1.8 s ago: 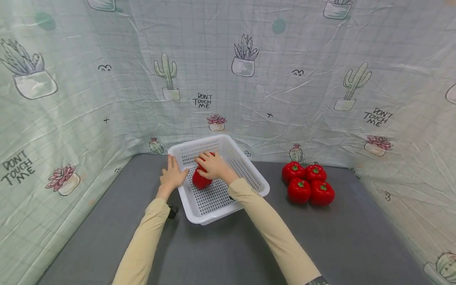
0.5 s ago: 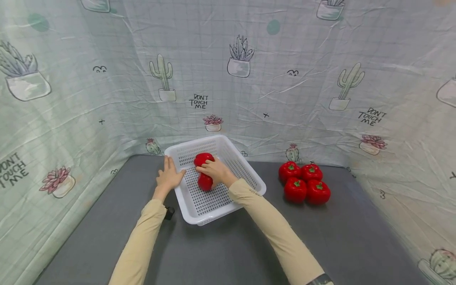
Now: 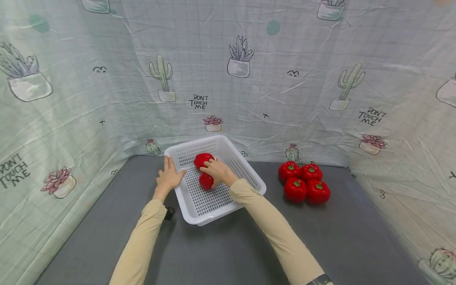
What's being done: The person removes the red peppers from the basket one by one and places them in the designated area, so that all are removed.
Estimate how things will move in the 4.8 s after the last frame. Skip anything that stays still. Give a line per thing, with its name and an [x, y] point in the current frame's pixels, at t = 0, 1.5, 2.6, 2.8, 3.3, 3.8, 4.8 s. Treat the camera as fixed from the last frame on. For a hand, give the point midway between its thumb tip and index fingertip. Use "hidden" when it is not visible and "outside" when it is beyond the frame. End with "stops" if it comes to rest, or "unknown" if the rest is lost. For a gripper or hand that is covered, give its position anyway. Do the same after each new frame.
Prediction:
red bell pepper: [207, 180] [209, 169] [229, 177] [233, 179] [244, 182] [253, 190] [279, 205]
right hand: [204, 179] [208, 170] [225, 181] [230, 182] [243, 187] [250, 193] [274, 206]

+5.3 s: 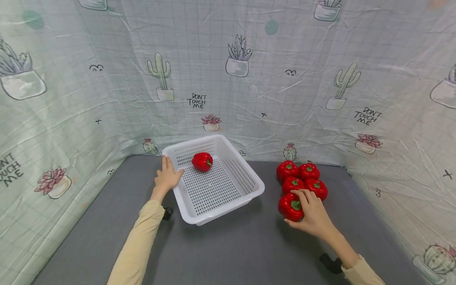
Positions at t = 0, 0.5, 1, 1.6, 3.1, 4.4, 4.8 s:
right hand: [288, 208] [293, 210] [294, 210] [293, 212] [292, 212] [279, 189] [266, 173]

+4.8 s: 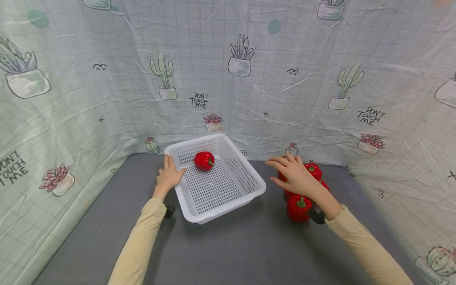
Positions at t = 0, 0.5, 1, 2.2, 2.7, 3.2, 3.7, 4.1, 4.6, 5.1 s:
red bell pepper: [204, 161] [204, 161] [204, 161] [203, 161] [203, 161] [209, 163] [211, 169] [212, 171] [213, 172] [207, 166]
right hand: [267, 173] [244, 160] [226, 150] [202, 151] [200, 162] [209, 164] [208, 171] [207, 178] [207, 175] [200, 166]

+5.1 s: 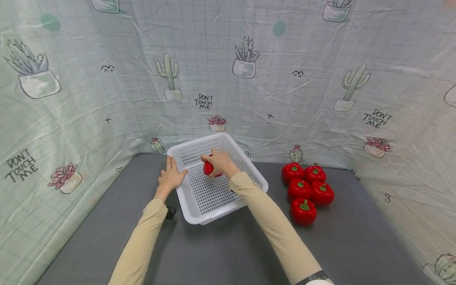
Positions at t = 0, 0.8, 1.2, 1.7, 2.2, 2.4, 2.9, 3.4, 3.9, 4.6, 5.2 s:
red bell pepper: [211, 167] [222, 164] [229, 168] [238, 175] [250, 185] [253, 186] [266, 193] [282, 203] [300, 210] [325, 210] [333, 210]
right hand: [203, 167] [217, 168] [222, 175] [234, 183] [246, 190] [249, 190] [262, 196] [276, 207] [295, 215] [322, 211] [329, 209]

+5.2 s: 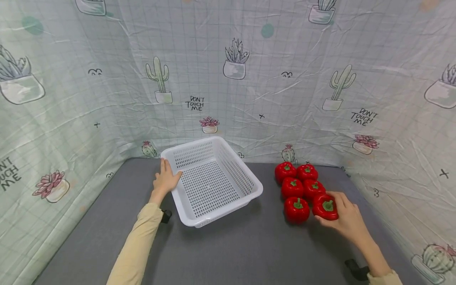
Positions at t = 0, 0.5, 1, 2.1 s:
right hand: [322, 207] [319, 208] [316, 209] [315, 217]

